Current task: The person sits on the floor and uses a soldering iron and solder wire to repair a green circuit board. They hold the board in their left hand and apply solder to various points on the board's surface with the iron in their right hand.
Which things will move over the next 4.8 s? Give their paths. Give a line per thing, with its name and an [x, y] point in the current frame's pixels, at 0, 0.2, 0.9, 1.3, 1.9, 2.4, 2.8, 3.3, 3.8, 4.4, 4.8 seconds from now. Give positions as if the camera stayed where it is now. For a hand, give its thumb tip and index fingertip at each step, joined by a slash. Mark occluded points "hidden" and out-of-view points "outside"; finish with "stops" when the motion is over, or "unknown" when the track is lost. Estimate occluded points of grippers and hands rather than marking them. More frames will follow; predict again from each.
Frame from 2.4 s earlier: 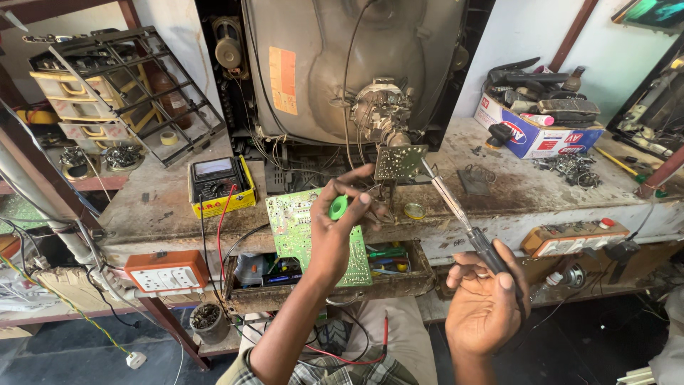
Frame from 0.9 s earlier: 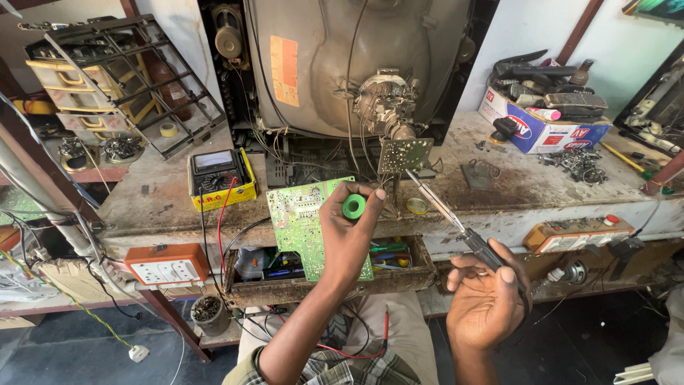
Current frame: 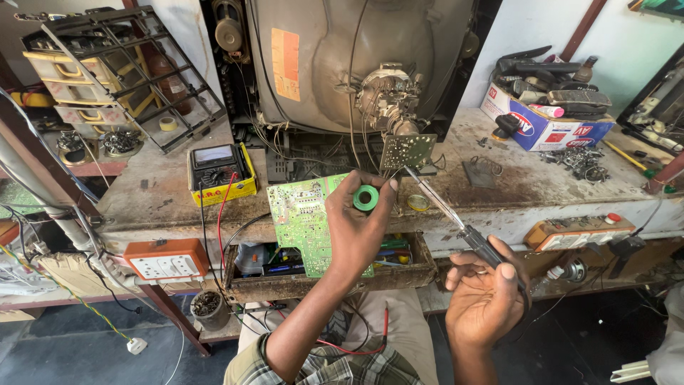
green solder wire spool: [366, 198] [366, 197] [362, 199] [357, 201] [354, 203] [353, 202] [353, 203] [351, 204] [351, 204] [350, 205] [349, 214]
left hand: [393, 183]/[387, 191] [393, 183]/[388, 190] [390, 184]/[385, 191] [385, 187]/[380, 193] [382, 188]/[378, 195] [381, 188]/[375, 194] [381, 189]/[375, 195] [379, 189]/[374, 196] [379, 190]/[374, 196] [378, 190]/[373, 198] [375, 200]/[370, 207]
right hand: [512, 272]/[495, 239] [511, 271]/[495, 239] [508, 271]/[491, 239] [508, 273]/[492, 240] [510, 274]/[494, 242] [511, 275]/[495, 242] [511, 275]/[495, 242] [513, 277]/[497, 243] [510, 275]/[494, 242] [509, 274]/[494, 242] [525, 279]/[504, 249]

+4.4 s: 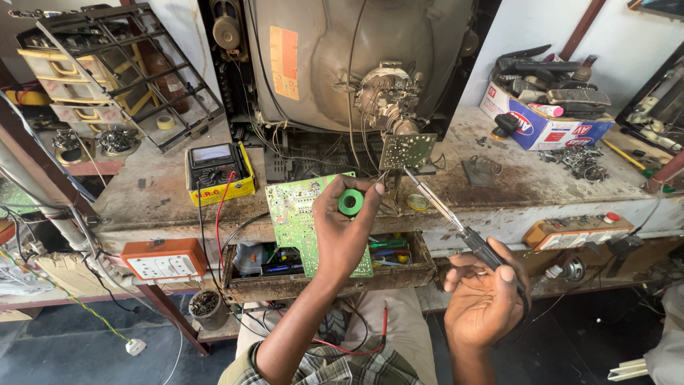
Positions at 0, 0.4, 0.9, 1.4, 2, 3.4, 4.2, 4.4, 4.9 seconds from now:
black-handled soldering iron: [464, 230] [475, 232] [514, 224] [478, 232] [515, 222] [462, 222] stops
green solder wire spool: [349, 202] [349, 211] [349, 218] [356, 218] [362, 203] [361, 197] stops
left hand: [378, 187]/[373, 195] [375, 197]/[370, 204] [374, 206]/[369, 212] [381, 204]/[374, 212] [390, 187]/[382, 198] [391, 179]/[382, 190] stops
right hand: [511, 273]/[495, 240] [527, 278]/[506, 247] [555, 258]/[535, 237] [508, 251]/[495, 237] [559, 257]/[532, 236] [511, 258]/[488, 232] [506, 262]/[489, 234] [507, 262]/[488, 234] [514, 263]/[494, 234]

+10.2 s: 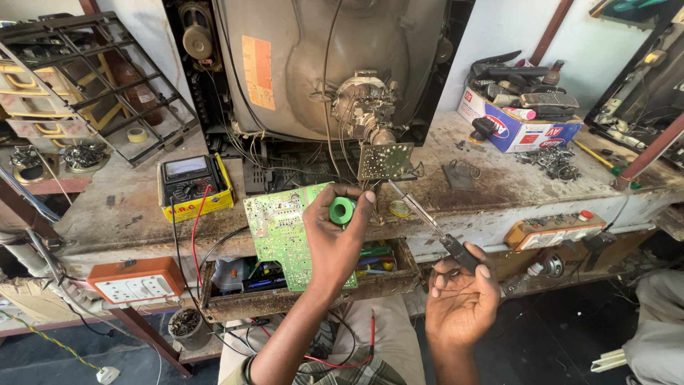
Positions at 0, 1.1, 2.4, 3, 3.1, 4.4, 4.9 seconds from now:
green solder wire spool: [341, 211] [347, 211] [345, 214] [306, 232] [302, 235] stops
left hand: [369, 194]/[364, 201] [376, 195]/[372, 196] [372, 198]/[368, 199] [331, 214]/[329, 214] [326, 217]/[324, 219] stops
right hand: [488, 272]/[471, 245] [481, 271]/[463, 245] [468, 272]/[453, 247] stops

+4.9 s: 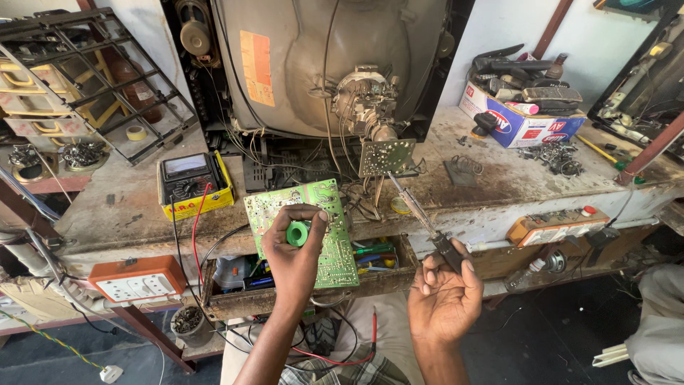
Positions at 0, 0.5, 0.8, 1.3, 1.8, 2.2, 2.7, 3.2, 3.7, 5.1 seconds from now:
black-handled soldering iron: [436, 233] [435, 234] [438, 234] [437, 233] [435, 233] [436, 234] [435, 234] [434, 233] [436, 237] [414, 249]
green solder wire spool: [297, 233] [297, 232] [296, 232] [296, 232] [296, 233] [296, 233] [296, 233] [296, 234] [292, 242] [292, 272]
left hand: [323, 214]/[320, 218] [323, 215]/[321, 217] [321, 213]/[319, 217] [321, 214]/[319, 217] [322, 214]/[319, 218] [322, 215]/[319, 218] [321, 215]/[318, 219] [321, 215]/[319, 218] [317, 224]/[315, 227] [314, 260]/[311, 261]
right hand: [471, 266]/[455, 242] [471, 265]/[455, 242] [473, 267]/[458, 243] [473, 266]/[456, 242] [471, 266]/[455, 242] [472, 266]/[456, 242] [470, 267]/[455, 242] [471, 265]/[455, 242] [474, 267]/[457, 243] [461, 266]/[437, 254]

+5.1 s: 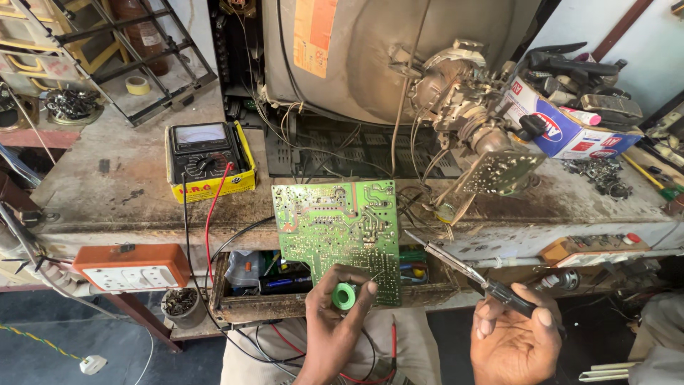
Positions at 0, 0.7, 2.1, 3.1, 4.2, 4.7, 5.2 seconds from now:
black-handled soldering iron: [486, 284] [450, 261] [433, 260] stops
left hand: [372, 286]/[367, 286] [364, 282]/[358, 287] [359, 280]/[353, 285] stops
right hand: [551, 319]/[519, 298] [490, 309]/[481, 274] [454, 312]/[457, 279] stops

